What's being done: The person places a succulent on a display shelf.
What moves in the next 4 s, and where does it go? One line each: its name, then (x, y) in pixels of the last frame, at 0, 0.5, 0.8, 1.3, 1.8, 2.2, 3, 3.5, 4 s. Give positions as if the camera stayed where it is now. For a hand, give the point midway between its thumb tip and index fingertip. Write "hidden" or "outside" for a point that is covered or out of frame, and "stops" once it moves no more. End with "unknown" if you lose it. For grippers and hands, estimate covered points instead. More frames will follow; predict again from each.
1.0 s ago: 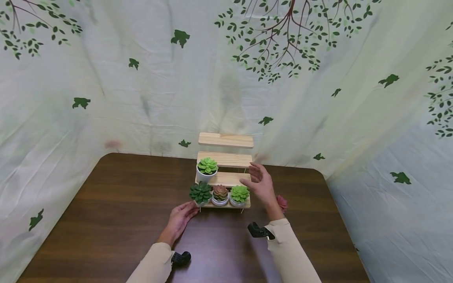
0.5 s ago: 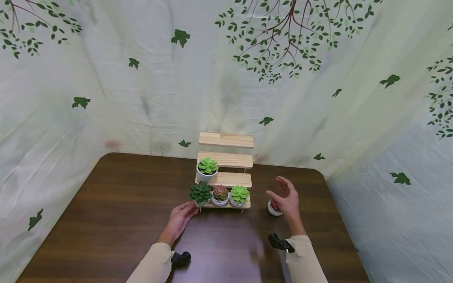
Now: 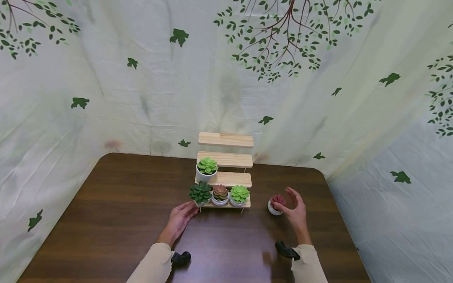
red succulent in white pot: (277, 205) (278, 205) (278, 205) (277, 198) (268, 185) (255, 175) (231, 172) (227, 174) (226, 173)
right hand: (275, 195) (271, 203) (271, 204) (269, 197) (260, 183) (248, 175) (223, 173) (219, 175) (219, 173)

